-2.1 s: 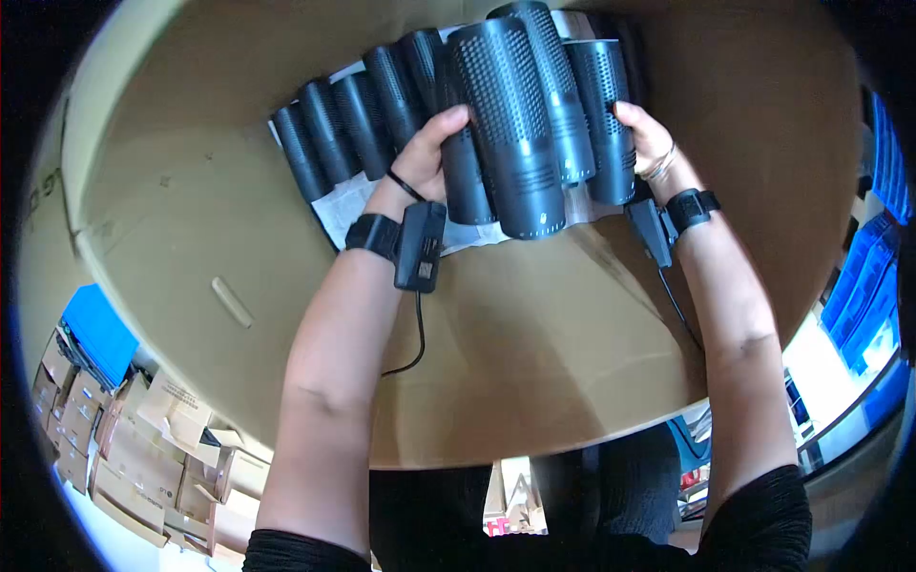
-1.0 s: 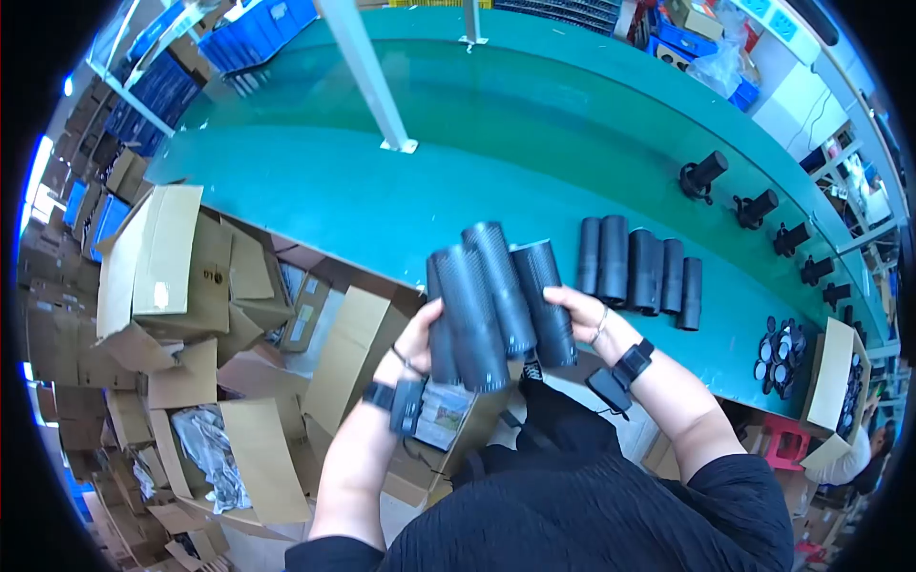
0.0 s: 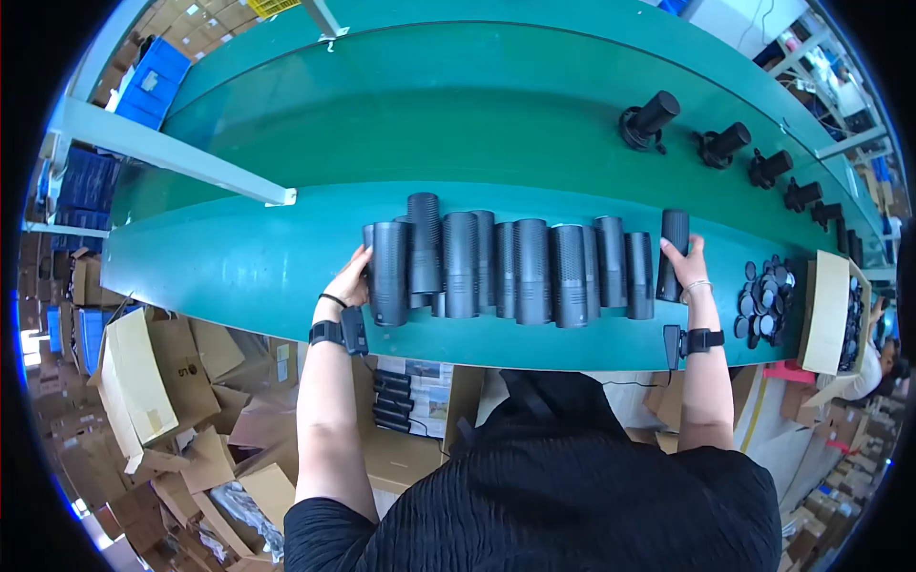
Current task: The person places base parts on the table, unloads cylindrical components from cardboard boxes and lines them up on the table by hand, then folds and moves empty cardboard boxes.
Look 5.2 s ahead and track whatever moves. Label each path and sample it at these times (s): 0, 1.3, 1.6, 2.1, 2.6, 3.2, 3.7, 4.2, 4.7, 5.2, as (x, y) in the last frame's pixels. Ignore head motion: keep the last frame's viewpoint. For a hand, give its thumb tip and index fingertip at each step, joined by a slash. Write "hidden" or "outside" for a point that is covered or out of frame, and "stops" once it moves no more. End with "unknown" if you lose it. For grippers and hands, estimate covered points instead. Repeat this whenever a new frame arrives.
bunch of black perforated tubes: (415, 262) (423, 263) (432, 260) (455, 254) stops
bunch of black perforated tubes: (392, 400) (392, 400) (392, 400) (392, 400) (392, 400) (391, 404) (389, 407) (389, 416) (378, 471) (636, 402)
left hand: (375, 248)/(378, 241) (399, 249)/(375, 221) (396, 239)/(378, 223) (335, 311)/(330, 301) (397, 444)/(401, 444) (388, 422)/(389, 428) (387, 412)/(383, 413) (390, 420)/(388, 415) (385, 475)/(377, 450) (622, 386)/(593, 304)
right hand: (659, 242)/(682, 234) (423, 233)/(436, 204) (435, 225)/(447, 189) (451, 387)/(441, 372) (418, 416)/(412, 405) (390, 386)/(389, 372) (392, 398)/(390, 386) (393, 412)/(400, 408) (399, 478)/(397, 446) (665, 404)/(646, 362)

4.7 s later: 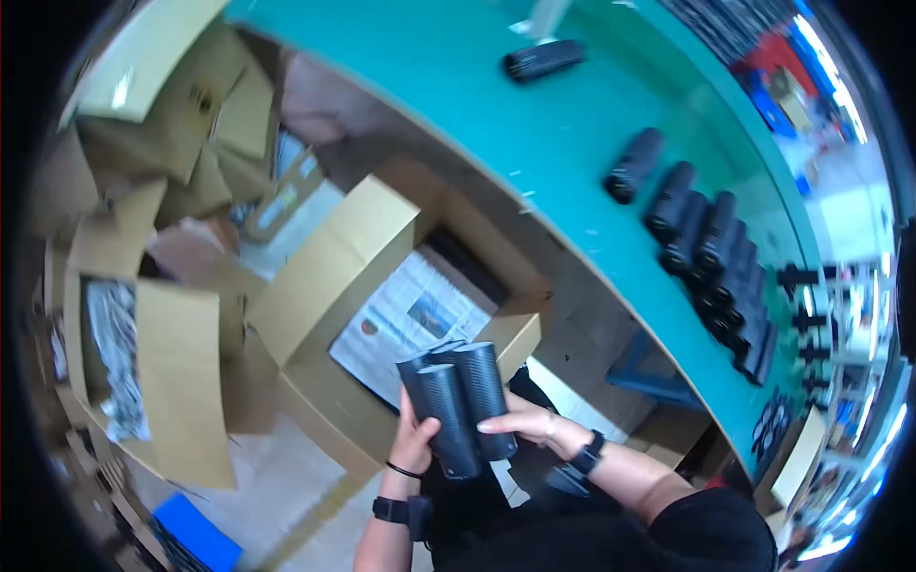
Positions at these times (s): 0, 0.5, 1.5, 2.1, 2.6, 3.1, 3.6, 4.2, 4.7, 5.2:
bunch of black perforated tubes: (458, 403) (800, 363) (750, 327) (766, 311) (756, 301) stops
newspaper sheet: (412, 322) (412, 322) (412, 322) (412, 322) (412, 322) (393, 334) (404, 343) (249, 343) (129, 391) (91, 370)
left hand: (434, 416)/(412, 374) (820, 362)/(804, 307) (781, 321)/(782, 271) (787, 321)/(786, 285) (512, 426)/(502, 418) (422, 453)/(423, 451) (411, 430)/(412, 427) (180, 443)/(157, 413) (159, 402)/(166, 408) (324, 424)/(317, 416)
right hand: (484, 428)/(467, 381) (819, 394)/(804, 367) (772, 363)/(774, 364) (764, 357)/(780, 337) (672, 406)/(645, 385) (413, 323)/(418, 307) (422, 346)/(420, 341) (463, 405)/(441, 385) (501, 470)/(490, 461) (461, 403)/(456, 391)

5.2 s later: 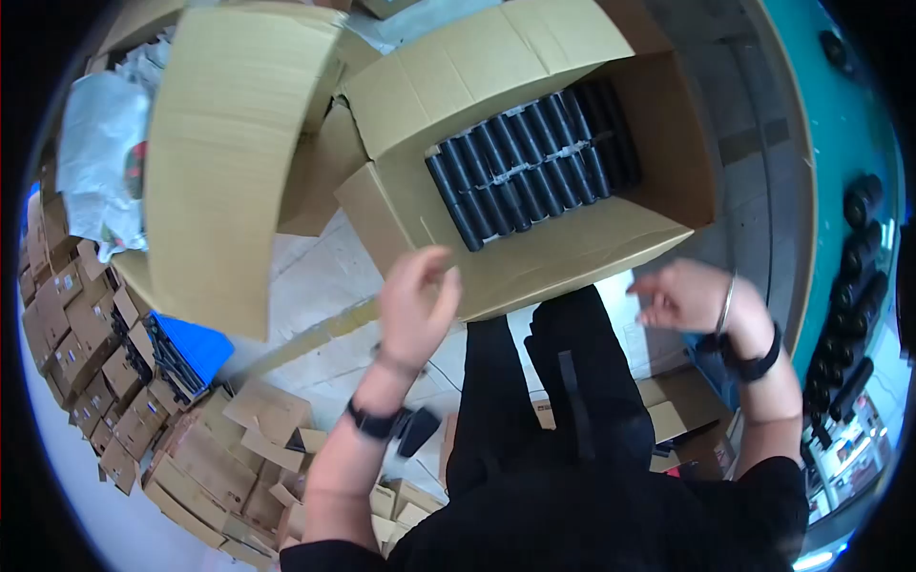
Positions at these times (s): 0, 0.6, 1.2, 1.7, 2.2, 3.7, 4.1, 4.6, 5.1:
bunch of black perforated tubes: (522, 203) (519, 197) (506, 198) (517, 200) (521, 200) (661, 476) (772, 535) (825, 478) (825, 452)
left hand: (443, 273)/(435, 256) (468, 212)/(451, 220) (481, 210)/(459, 209) (501, 206)/(479, 202) (513, 201)/(499, 190) (605, 423)/(613, 384) (777, 488)/(770, 478) (841, 445)/(833, 440) (838, 420)/(837, 394)
right hand: (639, 315)/(632, 293) (562, 177)/(556, 160) (535, 185)/(539, 157) (543, 197)/(545, 180) (544, 194)/(537, 189) (655, 441)/(638, 398) (762, 513)/(764, 488) (825, 468)/(826, 453) (822, 450)/(819, 438)

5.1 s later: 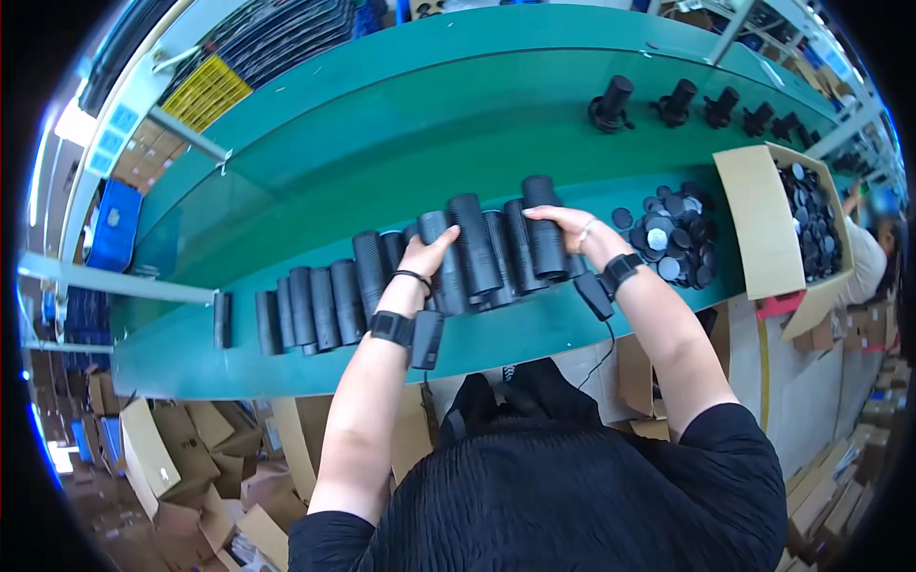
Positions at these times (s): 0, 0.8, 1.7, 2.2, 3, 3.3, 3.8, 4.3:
bunch of black perforated tubes: (484, 249) (473, 249) (420, 262) stops
bunch of black perforated tubes: (393, 383) (393, 383) (393, 383) (393, 383) (413, 393) (409, 405) (365, 426) (370, 423)
left hand: (453, 227)/(439, 233) (448, 245)/(402, 226) (360, 535)/(364, 524) (326, 489)/(338, 487) (385, 420)/(389, 418) (380, 428)/(384, 422) (337, 451)/(343, 446) (333, 454)/(349, 448)
right hand: (526, 213)/(520, 221) (576, 215)/(588, 214) (365, 541)/(355, 515) (309, 446)/(314, 438) (389, 387)/(381, 372) (380, 417)/(386, 412) (340, 439)/(343, 425) (350, 430)/(338, 413)

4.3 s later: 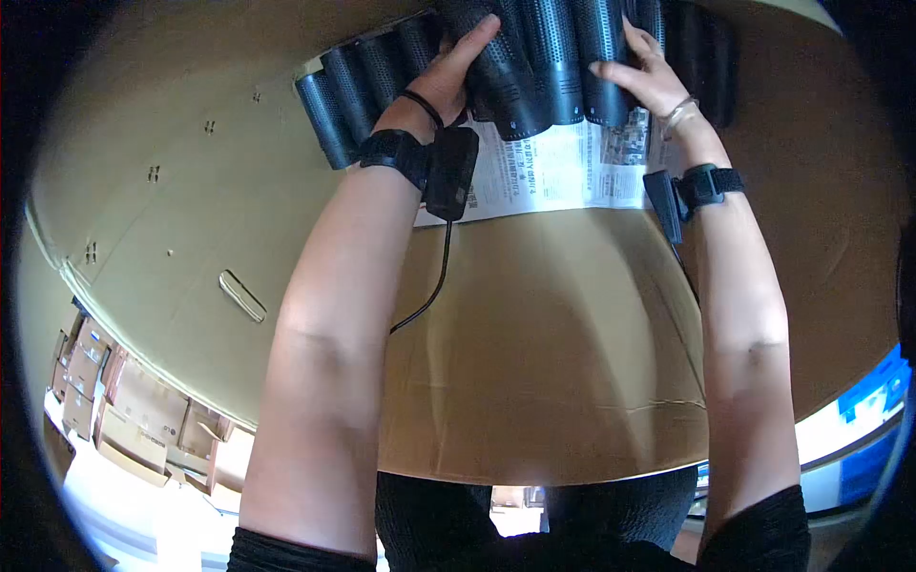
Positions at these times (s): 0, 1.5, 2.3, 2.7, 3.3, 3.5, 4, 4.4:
bunch of black perforated tubes: (544, 60) (562, 126) (550, 181) outside hidden hidden hidden hidden
left hand: (493, 6)/(488, 31) (486, 68)/(514, 71) (453, 104)/(499, 117) outside unknown
right hand: (592, 67)/(615, 10) (640, 87)/(602, 83) (702, 169)/(672, 158) outside unknown

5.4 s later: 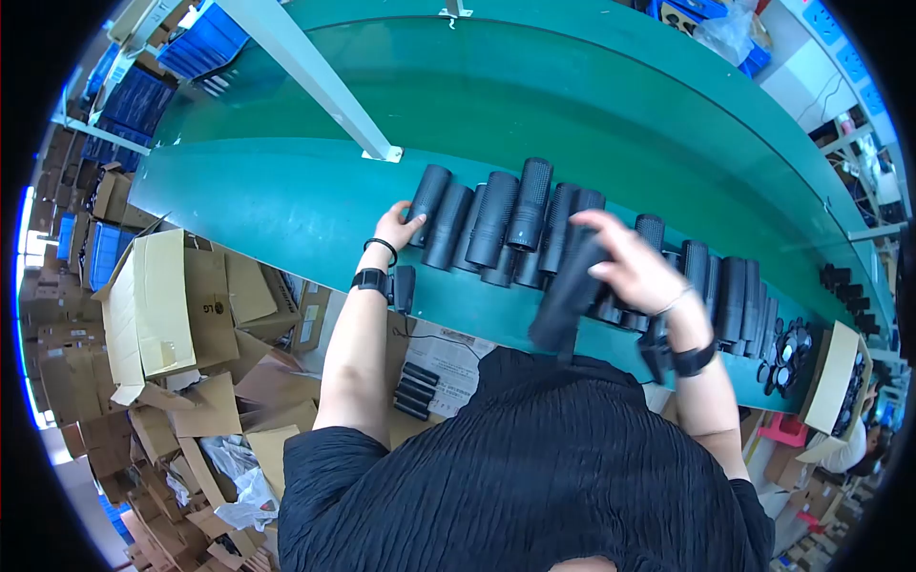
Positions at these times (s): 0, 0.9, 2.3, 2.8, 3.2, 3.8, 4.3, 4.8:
black perforated tube: (426, 204) (415, 197) (785, 471) hidden hidden hidden hidden hidden
pair of black capped tubes: hidden hidden hidden (694, 442) (694, 442) (684, 432) (688, 435) (716, 438)
black capped tube: hidden hidden hidden (734, 463) (703, 453) stops
left hand: (423, 216)/(405, 202) (433, 200)/(407, 188) (753, 473)/(758, 471) (735, 439)/(732, 439) (704, 430)/(701, 429) (687, 434)/(691, 422) (688, 439)/(695, 427) (713, 435)/(725, 424)
right hand: (599, 269)/(578, 223) (513, 286)/(515, 253) (682, 503)/(687, 494) (699, 475)/(697, 473) (690, 448)/(690, 450) (702, 437)/(704, 433) stops

